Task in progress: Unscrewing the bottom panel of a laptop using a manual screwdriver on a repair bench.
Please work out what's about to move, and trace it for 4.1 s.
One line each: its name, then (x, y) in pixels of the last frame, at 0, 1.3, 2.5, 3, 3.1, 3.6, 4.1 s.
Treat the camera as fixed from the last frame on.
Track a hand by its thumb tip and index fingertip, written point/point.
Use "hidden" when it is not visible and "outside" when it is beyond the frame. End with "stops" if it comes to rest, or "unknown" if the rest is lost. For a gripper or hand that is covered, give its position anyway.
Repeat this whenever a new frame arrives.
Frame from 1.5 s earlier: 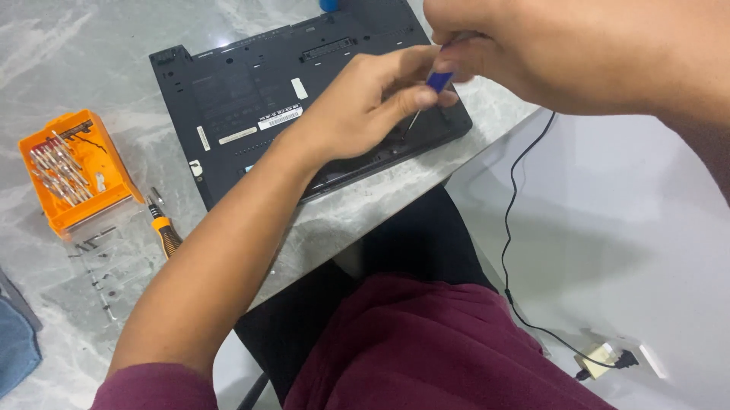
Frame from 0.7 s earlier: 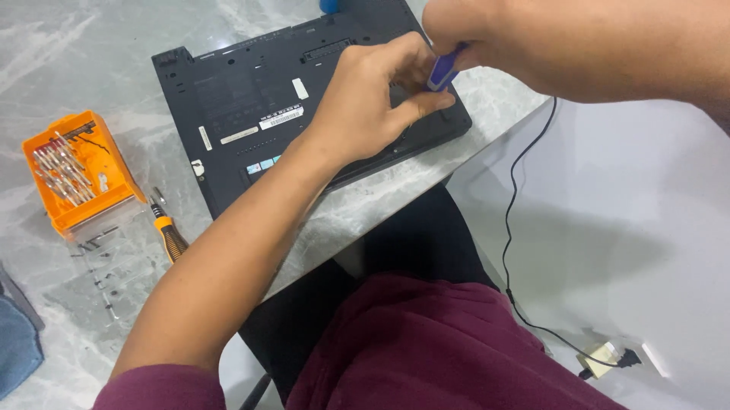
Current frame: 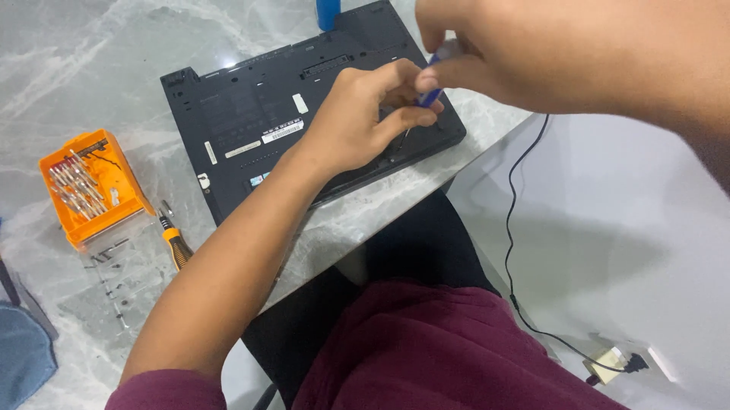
blue-handled screwdriver: (428, 98) (410, 98) (417, 99) (410, 86) (412, 94) stops
left hand: (434, 115)/(423, 100) (428, 105)/(396, 111) (426, 113)/(425, 105) (417, 103)/(413, 105) (421, 105)/(415, 95) (424, 109)/(416, 112) (427, 104)/(418, 97)
right hand: (427, 78)/(448, 57) (409, 71)/(445, 62) (437, 80)/(472, 72) (418, 90)/(427, 49) (411, 79)/(434, 52) (389, 63)/(439, 74) (388, 54)/(430, 58)

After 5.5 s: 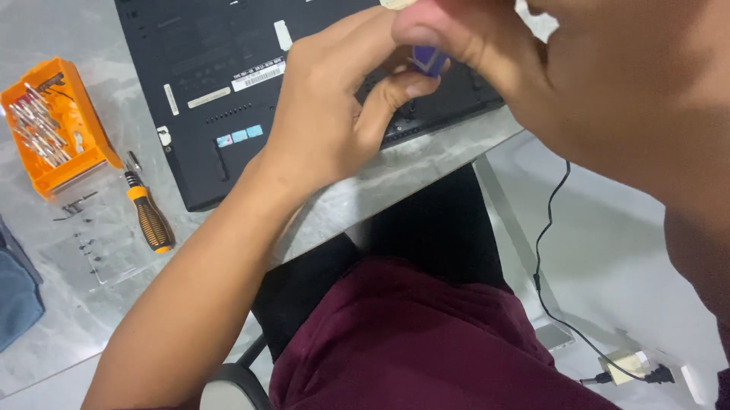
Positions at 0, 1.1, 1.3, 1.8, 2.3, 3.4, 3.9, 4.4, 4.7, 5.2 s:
blue-handled screwdriver: (427, 63) hidden hidden (413, 40) (442, 33) (416, 37) (201, 67) (216, 100) (284, 113) (352, 140)
blue spray bottle: outside outside outside outside outside outside outside outside (539, 147) (497, 175)
left hand: (433, 65)/(438, 48) (416, 66)/(405, 84) (426, 55)/(420, 81) (414, 69)/(392, 56) (432, 62)/(392, 101) (424, 65)/(397, 82) (199, 66)/(198, 49) (232, 112)/(247, 66) (311, 92)/(311, 115) (368, 144)/(391, 153)

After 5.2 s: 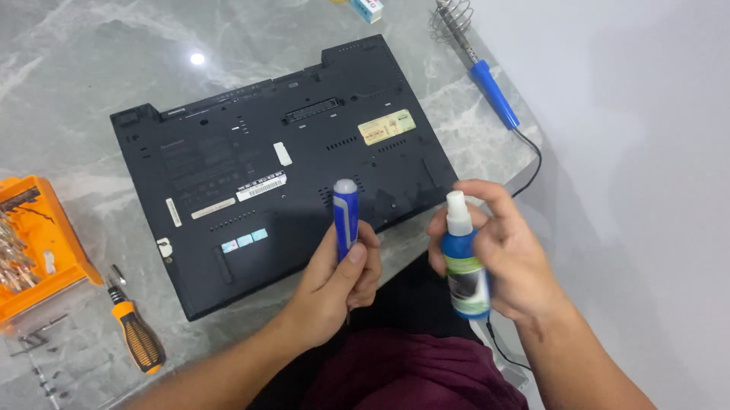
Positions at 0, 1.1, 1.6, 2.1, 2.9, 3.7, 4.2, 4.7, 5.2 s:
blue-handled screwdriver: (347, 245) (368, 244) (362, 246) (374, 246) (368, 248) (364, 249) (365, 246) (374, 251) (372, 255)
blue spray bottle: (464, 262) (433, 252) (426, 244) (426, 243) (426, 247) (425, 241) (428, 239) (402, 8) (299, 10)
left hand: (363, 248)/(379, 251) (383, 259)/(406, 220) (378, 255)/(369, 262) (388, 257)/(396, 253) (384, 258)/(370, 263) (383, 258)/(388, 248) (382, 256)/(392, 240) (394, 270)/(393, 200) (399, 269)/(402, 200)
right hand: (480, 241)/(454, 191) (409, 243)/(404, 186) (397, 235)/(390, 202) (397, 236)/(399, 210) (399, 235)/(397, 206) (398, 236)/(395, 204) (400, 230)/(404, 189) outside (276, 10)/outside

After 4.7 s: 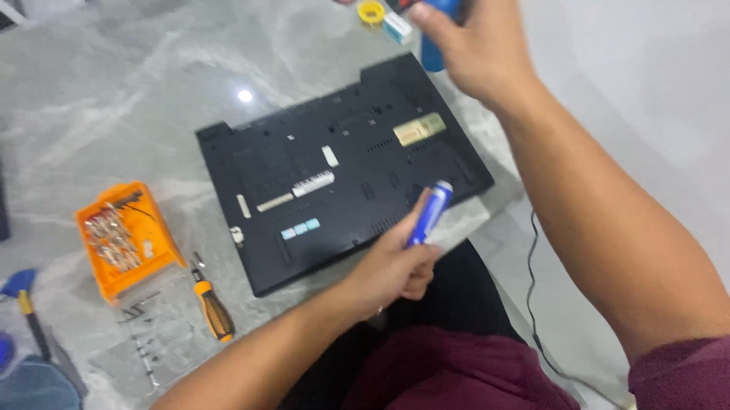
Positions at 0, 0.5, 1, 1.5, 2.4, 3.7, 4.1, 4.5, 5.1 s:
blue-handled screwdriver: (417, 237) (416, 239) (412, 229) (514, 160) (469, 171) (468, 176) (467, 176) (474, 167) (464, 165)
blue spray bottle: (436, 25) (348, 37) (353, 51) stops
left hand: (437, 252)/(433, 192) (442, 249)/(442, 191) (415, 232)/(403, 167) (412, 210)/(415, 184) (422, 220)/(432, 196) (425, 216)/(434, 181) (454, 173)/(472, 145) (471, 169)/(472, 171) (475, 176)/(451, 169)
right hand: (401, 7)/outside (328, 38)/(351, 10) (433, 162)/(402, 123) (537, 116)/(593, 85) (475, 154)/(491, 112) (470, 139)/(497, 124) (470, 141)/(496, 132) (475, 148)/(498, 136) (475, 151)/(477, 125)

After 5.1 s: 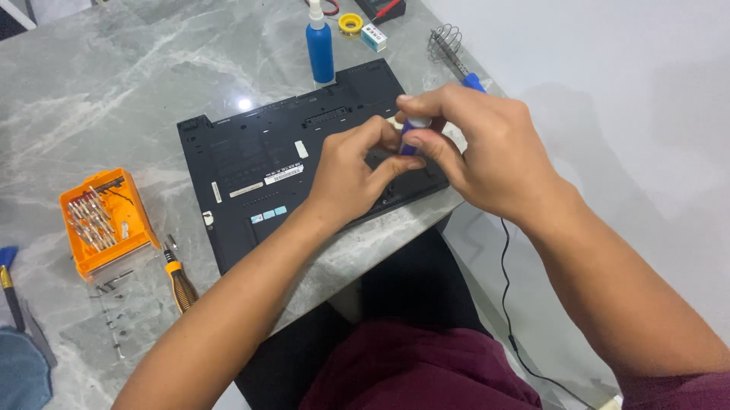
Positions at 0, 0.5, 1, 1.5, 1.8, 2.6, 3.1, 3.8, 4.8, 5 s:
left hand: (420, 161)/(399, 153) (428, 164)/(413, 146) (405, 159)/(405, 151) (410, 167)/(388, 161) (416, 163)/(395, 162) (407, 153)/(411, 156) (408, 161)/(400, 152) (399, 153)/(399, 132) (414, 156)/(405, 141) (406, 159)/(399, 144)
right hand: (413, 133)/(413, 110) (408, 119)/(425, 112) (398, 124)/(416, 126) (409, 138)/(400, 122) (411, 142)/(408, 116) (407, 117)/(426, 109) (414, 119)/(421, 107) (389, 112)/(409, 99) (433, 58)/(431, 80) (420, 50)/(420, 107)

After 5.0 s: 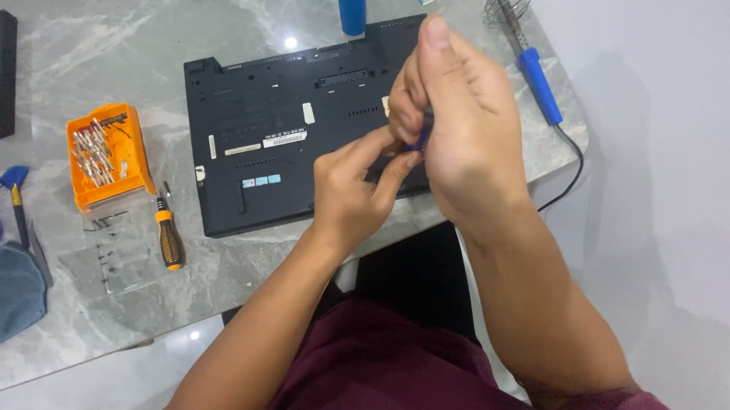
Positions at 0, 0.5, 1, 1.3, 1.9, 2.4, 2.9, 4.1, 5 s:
blue-handled screwdriver: (419, 141) (414, 146) (399, 150) (393, 145) (387, 152) (382, 157) hidden (389, 149) hidden
left hand: (414, 153)/(409, 134) (397, 205)/(398, 146) (396, 200)/(398, 162) (397, 200)/(396, 166) (396, 194)/(399, 176) (394, 193)/(398, 176) (392, 192)/(403, 168) (395, 193)/(401, 174) (393, 192)/(397, 173)
right hand: (436, 25)/(427, 102) (443, 26)/(440, 88) (404, 32)/(418, 100) (385, 55)/(384, 111) (389, 78)/(388, 144) (391, 63)/(407, 134) (360, 101)/(392, 158) (393, 48)/(417, 118) (386, 74)/(387, 139)

